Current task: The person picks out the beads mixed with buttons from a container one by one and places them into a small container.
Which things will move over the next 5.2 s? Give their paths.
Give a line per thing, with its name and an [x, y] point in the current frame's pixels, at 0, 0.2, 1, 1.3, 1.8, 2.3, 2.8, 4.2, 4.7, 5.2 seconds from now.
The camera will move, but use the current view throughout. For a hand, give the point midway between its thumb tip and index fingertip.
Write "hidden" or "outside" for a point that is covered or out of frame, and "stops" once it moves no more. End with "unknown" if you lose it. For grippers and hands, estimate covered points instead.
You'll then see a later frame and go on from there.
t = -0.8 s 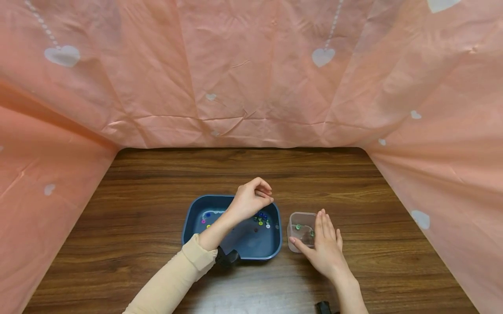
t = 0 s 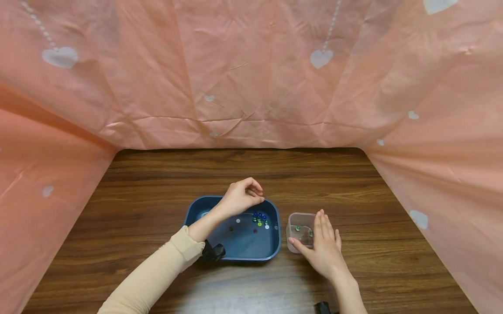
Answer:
green glass bead: [259, 220] [259, 220] [259, 220] [259, 220] hidden hidden hidden hidden [270, 220] [276, 211]
left hand: [267, 196] [267, 198] [269, 208] [271, 211] [271, 215] [274, 220] [274, 221] [275, 225] [276, 220] [281, 212]

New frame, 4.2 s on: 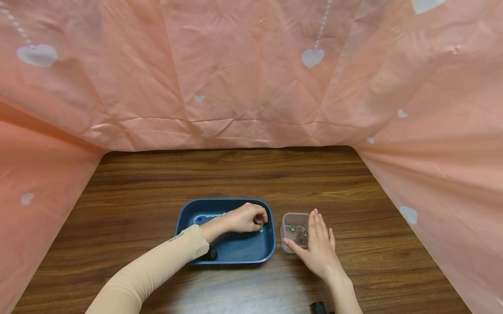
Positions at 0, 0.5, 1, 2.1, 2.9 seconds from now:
green glass bead: hidden [264, 221] [270, 212] [286, 213] [297, 215]
left hand: [269, 225] [270, 220] [275, 213] [292, 213] [303, 216]

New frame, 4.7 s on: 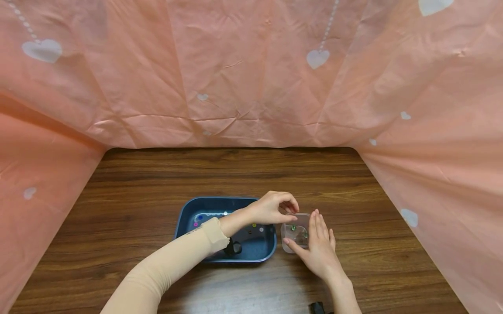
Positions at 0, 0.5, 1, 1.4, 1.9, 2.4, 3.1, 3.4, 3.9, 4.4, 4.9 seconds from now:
left hand: [302, 216] [295, 214] [289, 212] [283, 210] [277, 209] [269, 209] [261, 211] [260, 213] [259, 219] stops

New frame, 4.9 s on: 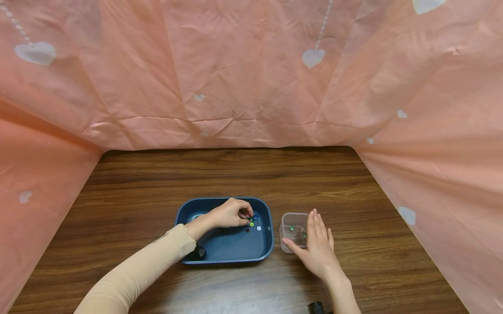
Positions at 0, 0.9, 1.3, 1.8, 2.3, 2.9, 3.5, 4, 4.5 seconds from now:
green glass bead: [250, 219] [249, 222] [249, 223] [251, 221] [252, 218] [255, 212] [263, 206] [274, 204] [284, 206]
left hand: [255, 220] [255, 221] [255, 223] [257, 222] [259, 218] [261, 212] [270, 207] [281, 205] [290, 208]

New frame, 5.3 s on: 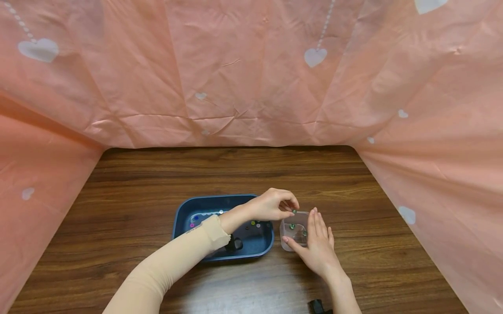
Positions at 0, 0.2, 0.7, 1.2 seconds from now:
green glass bead: [294, 211] [297, 213] [295, 222] hidden

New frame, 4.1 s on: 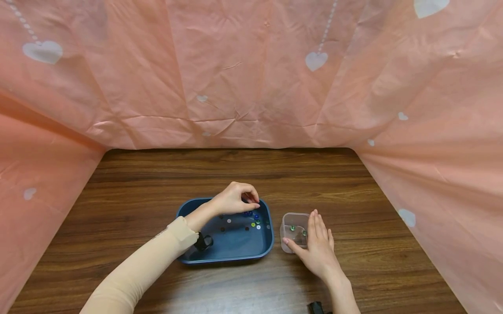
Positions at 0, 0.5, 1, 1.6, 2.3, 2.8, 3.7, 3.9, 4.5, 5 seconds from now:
left hand: [263, 205] [259, 208] [256, 210] [254, 214] [255, 217] [255, 217] [255, 218] [255, 219] [257, 221] [259, 216]

